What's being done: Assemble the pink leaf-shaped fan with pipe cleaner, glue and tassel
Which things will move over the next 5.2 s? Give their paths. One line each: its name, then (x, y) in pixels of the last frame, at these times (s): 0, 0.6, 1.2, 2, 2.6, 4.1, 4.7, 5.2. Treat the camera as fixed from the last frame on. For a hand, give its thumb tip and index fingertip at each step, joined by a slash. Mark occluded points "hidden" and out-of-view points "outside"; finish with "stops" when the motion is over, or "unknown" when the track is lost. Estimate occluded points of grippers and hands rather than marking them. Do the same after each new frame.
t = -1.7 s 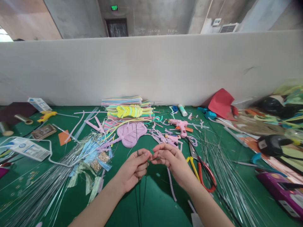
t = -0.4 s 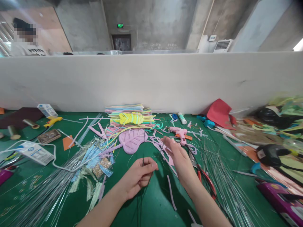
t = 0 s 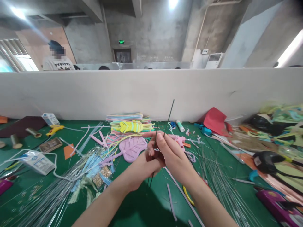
dark green floral wire stems: (154, 154) (154, 153) (151, 159) (165, 161) (165, 160) (160, 155) (151, 197) (147, 205)
left hand: (166, 164)/(159, 162) (169, 159)/(163, 159) (178, 161)/(169, 172) (181, 167)/(182, 165) (165, 160)/(169, 160) (160, 178)/(157, 181) (138, 175)/(139, 166) (137, 200)/(139, 168)
right hand: (157, 133)/(143, 135) (153, 138)/(144, 136) (158, 143)/(154, 124) (169, 135)/(168, 131) (164, 135)/(164, 133) (159, 139)/(161, 142) (146, 165)/(150, 168) (147, 173)/(148, 163)

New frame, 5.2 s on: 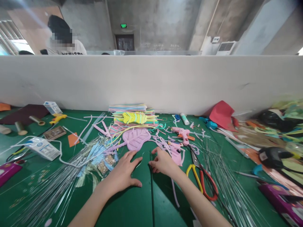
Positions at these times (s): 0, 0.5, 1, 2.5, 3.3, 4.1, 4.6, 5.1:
dark green floral wire stems: (152, 192) (156, 186) stops
thin silvery thread: (139, 165) (136, 173) (133, 181) (168, 130) (164, 134) (159, 106) (145, 93) (146, 86)
left hand: (141, 187)/(143, 158) (147, 193)/(147, 156) (135, 160)/(140, 157) (161, 128)/(158, 125) (160, 132)/(161, 124) (161, 137)/(165, 137) (159, 133)/(162, 135) (156, 125)/(154, 131)
right hand: (151, 163)/(151, 154) (152, 161)/(151, 156) (148, 173)/(143, 172) (164, 128)/(166, 128) (159, 132)/(160, 129) (162, 126)/(161, 126) (164, 129)/(159, 125) (159, 132)/(155, 126)

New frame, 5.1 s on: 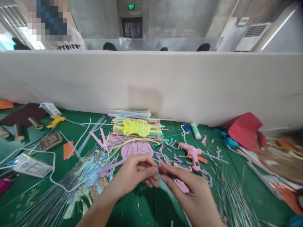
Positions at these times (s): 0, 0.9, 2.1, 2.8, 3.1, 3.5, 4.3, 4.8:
thin silvery thread: (140, 194) (132, 224) (143, 203) (137, 208) (136, 205) stops
left hand: (160, 170)/(156, 171) (157, 183)/(163, 181) (162, 185)/(160, 190) (164, 195)/(161, 196) (165, 195)/(159, 193) (160, 185)/(153, 197) (164, 191)/(156, 202) (163, 191)/(157, 203)
right hand: (164, 177)/(159, 168) (161, 196)/(159, 194) (164, 179)/(160, 180) (166, 179)/(165, 188) (167, 178)/(169, 189) (166, 174)/(168, 185) (162, 177)/(164, 191) (162, 177)/(165, 189)

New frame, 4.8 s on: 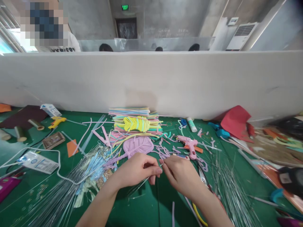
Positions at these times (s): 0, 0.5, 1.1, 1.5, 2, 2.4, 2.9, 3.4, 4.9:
thin silvery thread: (141, 185) (141, 185) (151, 174) (145, 181) (153, 175) (153, 176) (150, 195) (149, 189) (157, 189)
left hand: (164, 170)/(159, 180) (163, 169)/(159, 180) (159, 164)/(155, 174) (158, 160)/(157, 171) (162, 157)/(157, 169) (162, 158)/(161, 168) (170, 178)/(169, 182) (167, 179)/(164, 180) (168, 165)/(164, 170)
right hand: (163, 161)/(166, 172) (162, 161)/(164, 171) (161, 168)/(159, 172) (165, 161)/(159, 172) (166, 160)/(160, 166) (170, 157)/(164, 161) (182, 155)/(177, 163) (179, 154)/(169, 157) (190, 145)/(177, 143)

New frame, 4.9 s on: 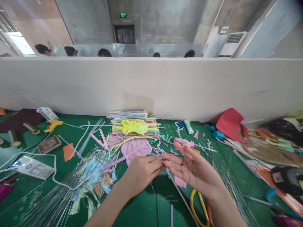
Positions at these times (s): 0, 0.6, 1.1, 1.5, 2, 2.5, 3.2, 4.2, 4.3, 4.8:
thin silvery thread: (155, 191) (159, 192) (158, 194) (157, 188) (158, 190) (160, 184) (163, 179) (161, 187) stops
left hand: (165, 167)/(162, 172) (165, 162)/(167, 172) (167, 166)/(164, 177) (167, 164)/(167, 173) (162, 156)/(160, 167) (158, 153)/(162, 163) (159, 149)/(161, 156) (164, 155)/(161, 165) stops
right hand: (186, 146)/(173, 145) (175, 153)/(171, 148) (171, 153)/(169, 155) (173, 152)/(172, 153) (176, 151)/(175, 152) (176, 149)/(175, 150) (179, 147)/(179, 149) (172, 153)/(171, 154) stops

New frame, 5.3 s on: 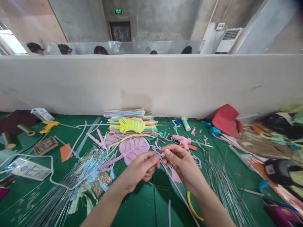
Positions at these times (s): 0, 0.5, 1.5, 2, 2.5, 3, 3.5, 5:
thin silvery thread: (155, 184) (153, 182) (148, 177) (136, 183) (129, 167) (140, 166) (152, 183) (163, 172)
scissors with red and yellow handles: (197, 197) (197, 197) (200, 192) (202, 193) (171, 212) (164, 225) (169, 224) (172, 220)
left hand: (161, 154)/(157, 167) (163, 156)/(162, 164) (145, 147)/(144, 160) (135, 148)/(134, 164) (124, 141)/(123, 154) (134, 146)/(134, 160) (153, 159)/(150, 172) (160, 160)/(159, 171)
right hand: (165, 151)/(164, 152) (161, 153)/(160, 156) (201, 190)/(205, 191) (208, 207)/(205, 187) outside/(166, 203) outside/(160, 205) (158, 218)/(158, 207) (163, 211)/(165, 222)

